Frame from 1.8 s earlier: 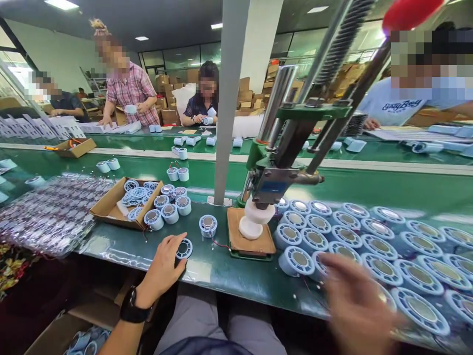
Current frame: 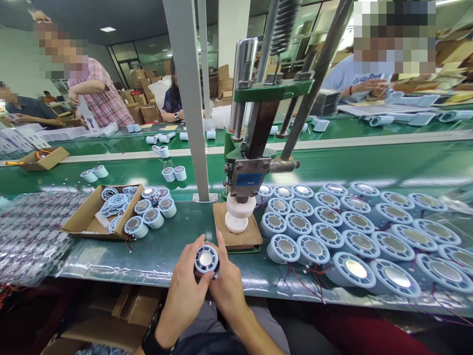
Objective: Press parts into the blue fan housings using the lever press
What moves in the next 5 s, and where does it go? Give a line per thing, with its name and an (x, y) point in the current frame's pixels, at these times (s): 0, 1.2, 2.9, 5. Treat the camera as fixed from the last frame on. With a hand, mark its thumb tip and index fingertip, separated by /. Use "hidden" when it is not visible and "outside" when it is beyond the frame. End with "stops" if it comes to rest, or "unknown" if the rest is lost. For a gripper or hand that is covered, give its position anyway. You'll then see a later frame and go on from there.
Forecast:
press lever with red knob: (316, 74) (306, 82) (315, 71) (315, 71)
blue fan housing: (206, 264) (237, 220) (236, 214) hidden
blue fan housing: (169, 175) (169, 175) (172, 167) (175, 227)
blue fan housing: (180, 173) (180, 173) (180, 169) (181, 208)
left hand: (204, 270)/(205, 238) (250, 223)/(243, 206) (185, 177)/(183, 167) (164, 251)/(176, 249)
right hand: (204, 266)/(220, 233) outside (227, 212)/(243, 193) unknown

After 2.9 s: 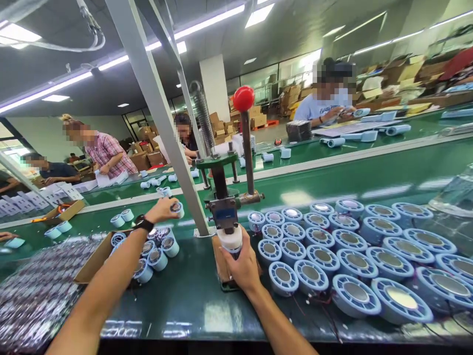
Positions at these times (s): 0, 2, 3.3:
blue fan housing: (173, 209) (178, 267) (207, 305)
blue fan housing: (180, 210) (185, 247) (185, 247)
blue plastic grille ring: hidden (172, 306) (207, 298)
left hand: (185, 216)/(183, 207) (168, 296)/(181, 293) (206, 312)/(202, 278)

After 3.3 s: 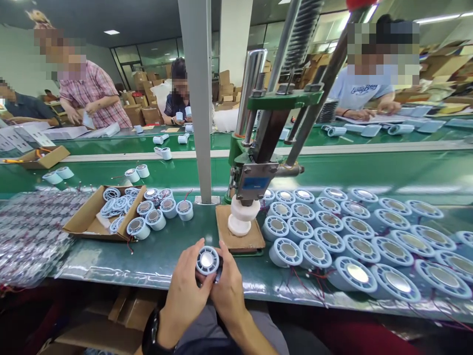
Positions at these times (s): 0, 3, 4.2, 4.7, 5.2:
blue fan housing: (208, 265) (241, 222) outside outside hidden
blue fan housing: (143, 171) hidden (184, 210) stops
blue plastic grille ring: (208, 259) hidden outside outside hidden
right hand: (205, 265)/(218, 241) (234, 217)/(250, 198) (435, 344)/outside outside (217, 256)/(211, 237)

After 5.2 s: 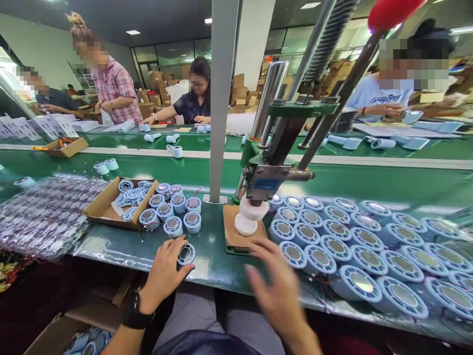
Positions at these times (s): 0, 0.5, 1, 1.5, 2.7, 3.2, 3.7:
press lever with red knob: (347, 87) (347, 87) (347, 87) (347, 87) (333, 86) (337, 89) (342, 92)
blue fan housing: (192, 222) (211, 257) (217, 259) (215, 259) (250, 221) stops
blue fan housing: (194, 205) (194, 205) (194, 205) (194, 205) (194, 205) (199, 203) (196, 232)
blue plastic grille ring: (186, 254) (184, 252) (189, 249) (213, 256) hidden hidden hidden
left hand: (188, 260)/(189, 243) (185, 259)/(185, 239) (192, 255)/(187, 232) (209, 266)/(214, 239) (252, 223)/(247, 204) (209, 214)/(211, 210) (197, 252)/(216, 252)
right hand: (223, 250)/(219, 231) (207, 265)/(206, 263) (215, 267)/(217, 247) (216, 271)/(220, 235) outside unknown

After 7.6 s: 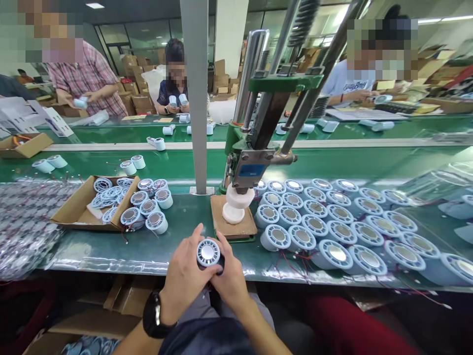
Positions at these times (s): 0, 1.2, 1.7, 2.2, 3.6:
press lever with red knob: (322, 71) (322, 71) (314, 69) (314, 225) (322, 64)
blue fan housing: (208, 256) (207, 238) (239, 209) (236, 211) (240, 206)
blue fan housing: (138, 162) (138, 162) (138, 162) (138, 162) (170, 150)
blue fan housing: (128, 168) (128, 168) (128, 168) (128, 168) (160, 154)
blue plastic grille ring: (208, 251) (205, 233) hidden hidden hidden
left hand: (214, 260)/(202, 224) (214, 242)/(208, 223) (250, 212)/(242, 198) (243, 216)/(226, 185) (177, 160)/(175, 149)

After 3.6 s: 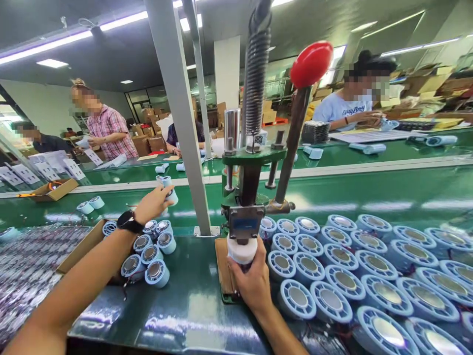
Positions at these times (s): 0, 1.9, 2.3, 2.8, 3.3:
blue fan housing: (171, 196) (183, 252) (190, 249) (222, 330) (207, 327)
blue fan housing: (163, 200) (174, 262) stops
blue plastic grille ring: hidden (192, 311) (176, 293) (179, 305) (208, 318)
left hand: (180, 204)/(178, 192) (185, 320)/(200, 302) (175, 306)/(183, 285) (186, 317)/(177, 278) (206, 335)/(204, 287)
right hand: (231, 255)/(253, 234) (236, 303)/(223, 286) (189, 259)/(183, 244) (216, 337)/(215, 340) (217, 337)/(215, 293)

